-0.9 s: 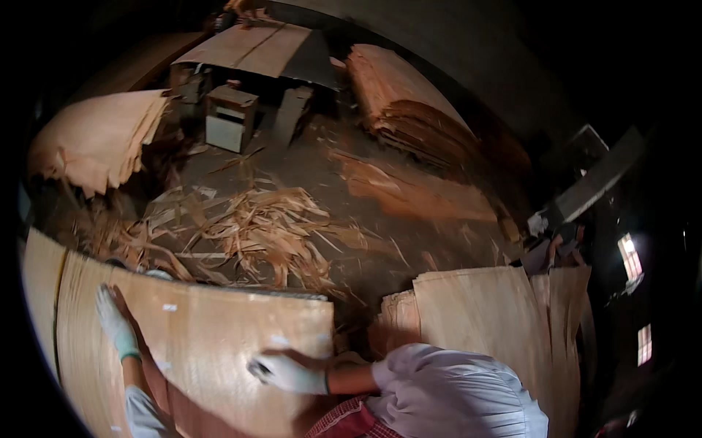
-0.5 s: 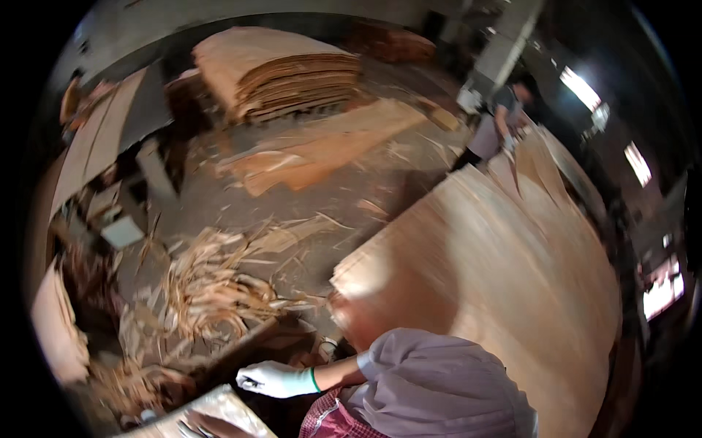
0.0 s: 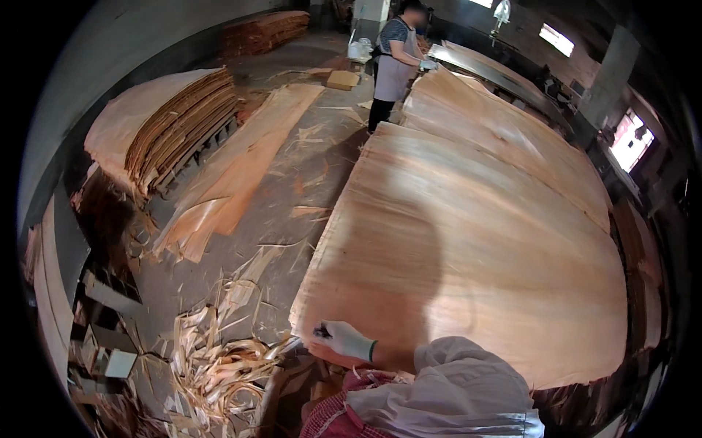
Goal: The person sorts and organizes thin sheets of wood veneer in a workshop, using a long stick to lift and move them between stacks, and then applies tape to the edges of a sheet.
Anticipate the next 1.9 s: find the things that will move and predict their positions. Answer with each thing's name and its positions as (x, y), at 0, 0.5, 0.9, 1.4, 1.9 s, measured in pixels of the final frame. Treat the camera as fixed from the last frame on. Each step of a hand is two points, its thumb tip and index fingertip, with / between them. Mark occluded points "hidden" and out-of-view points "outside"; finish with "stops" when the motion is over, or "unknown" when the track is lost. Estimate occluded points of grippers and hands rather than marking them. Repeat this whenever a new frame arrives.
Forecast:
small dark hand tool: (321, 331) (244, 329) (152, 352) (132, 398) outside
left hand: (287, 368)/(272, 352) (255, 353)/(243, 338) outside/(198, 436) outside outside
right hand: (317, 338)/(322, 336) (239, 331)/(243, 327) (157, 361)/(156, 361) (136, 403)/(138, 403) outside

